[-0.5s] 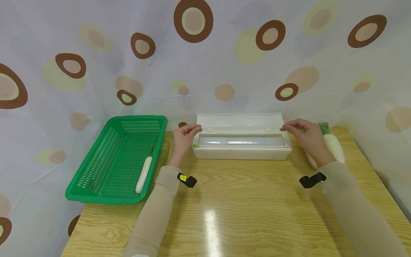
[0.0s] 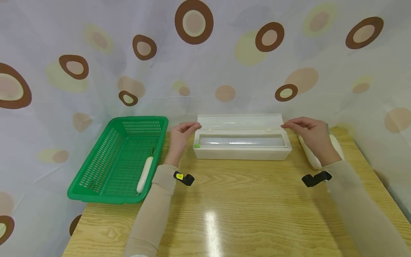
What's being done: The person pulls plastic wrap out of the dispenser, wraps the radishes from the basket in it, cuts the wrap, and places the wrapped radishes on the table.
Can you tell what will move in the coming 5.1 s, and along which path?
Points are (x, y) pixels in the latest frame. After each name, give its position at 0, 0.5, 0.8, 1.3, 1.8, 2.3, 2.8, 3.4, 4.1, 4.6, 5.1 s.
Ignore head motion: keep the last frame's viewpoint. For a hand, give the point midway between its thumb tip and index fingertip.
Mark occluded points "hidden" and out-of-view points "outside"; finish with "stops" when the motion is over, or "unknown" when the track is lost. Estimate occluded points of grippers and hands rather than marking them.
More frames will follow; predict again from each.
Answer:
clear plastic wrap sheet: (241, 133) (242, 130) (242, 129) (243, 129) (244, 128) (245, 128) (246, 146) (245, 170) (243, 185) stops
left hand: (204, 124) (202, 120) (201, 121) (197, 121) (195, 119) (193, 118) (190, 146) (191, 186) (202, 216) stops
right hand: (287, 124) (292, 122) (295, 121) (301, 119) (307, 116) (312, 118) (320, 148) (318, 198) (295, 224) (287, 224) (281, 217)

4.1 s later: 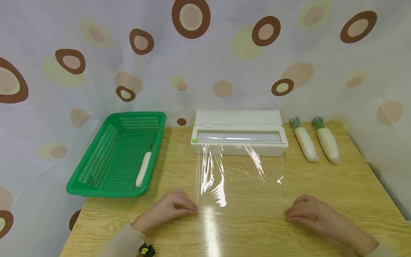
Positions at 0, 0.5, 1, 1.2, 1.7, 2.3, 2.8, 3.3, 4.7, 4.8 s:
white radish with green leaves: (144, 168) (144, 168) (144, 168) (144, 168) (144, 168) (144, 168) (144, 168) (144, 168) (137, 158) (136, 155)
left hand: (200, 208) (201, 211) (202, 210) (203, 208) (201, 214) (201, 212) (169, 144) (153, 140) (151, 145) (149, 141)
right hand: (290, 215) (283, 215) (277, 209) (277, 208) (280, 209) stops

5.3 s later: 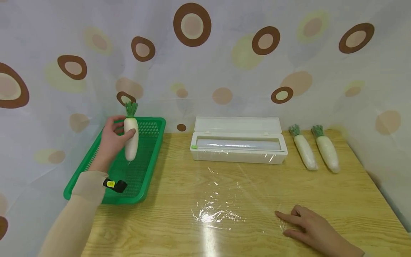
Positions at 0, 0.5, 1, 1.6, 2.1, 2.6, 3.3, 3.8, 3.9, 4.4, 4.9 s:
white radish with green leaves: (131, 136) (177, 154) (233, 195) (246, 207) (246, 205) (245, 204) (243, 200) stops
left hand: (138, 123) (188, 145) (243, 191) (257, 203) (256, 202) (254, 201) (242, 196) (227, 198) (223, 208) (203, 221) (209, 219)
right hand: (281, 219) (281, 219) (280, 219) (281, 220) (281, 220) (281, 219) (284, 220) (283, 227) (285, 228) (284, 228) (287, 220)

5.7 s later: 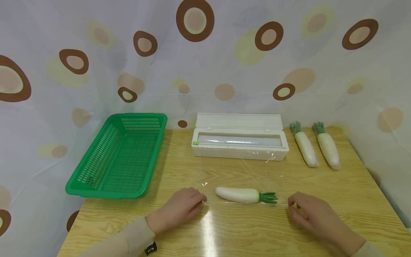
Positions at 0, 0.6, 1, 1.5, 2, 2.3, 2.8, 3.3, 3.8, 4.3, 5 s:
white radish with green leaves: (242, 195) (242, 195) (242, 195) (242, 195) (243, 195) (243, 194) (241, 191) (241, 185) (241, 180) (240, 174) (240, 171)
clear plastic wrap sheet: (241, 179) (242, 177) (242, 177) (242, 177) (241, 177) (242, 176) (240, 175) (240, 171) (240, 168) (240, 164) (240, 163)
left hand: (209, 200) (210, 183) (209, 182) (209, 180) (233, 194) (235, 192) (234, 189) (232, 179) (231, 176) (229, 171) (226, 168)
right hand: (289, 203) (289, 195) (286, 195) (284, 196) (286, 191) (269, 192) (252, 192) (255, 182) (256, 176) (258, 171) (257, 171)

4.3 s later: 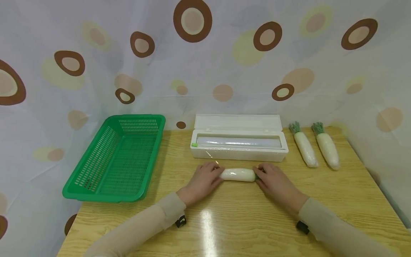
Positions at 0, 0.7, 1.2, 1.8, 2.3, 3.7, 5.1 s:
left hand: (228, 172) (226, 169) (225, 169) (212, 154) (203, 143) stops
right hand: (257, 172) (257, 172) (257, 172) (246, 162) (220, 148) (198, 144) (250, 145)

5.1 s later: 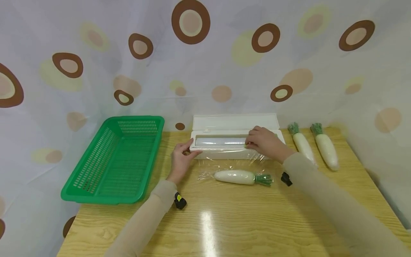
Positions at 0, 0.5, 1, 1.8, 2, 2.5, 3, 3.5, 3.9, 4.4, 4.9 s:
white radish with green leaves: (240, 177) (240, 177) (240, 177) (240, 177) (240, 177) (240, 175) (240, 173) (241, 182) (242, 199) stops
clear plastic wrap sheet: (238, 169) (238, 169) (238, 169) (238, 169) (238, 169) (240, 168) (240, 168) (241, 176) (241, 193) stops
left hand: (202, 143) (203, 144) (202, 143) (200, 140) (199, 140) (234, 171) (234, 170) (233, 179) (234, 196) stops
right hand: (249, 146) (283, 147) (283, 146) (283, 146) (282, 144) (255, 169) (254, 173) (255, 182) (256, 197) stops

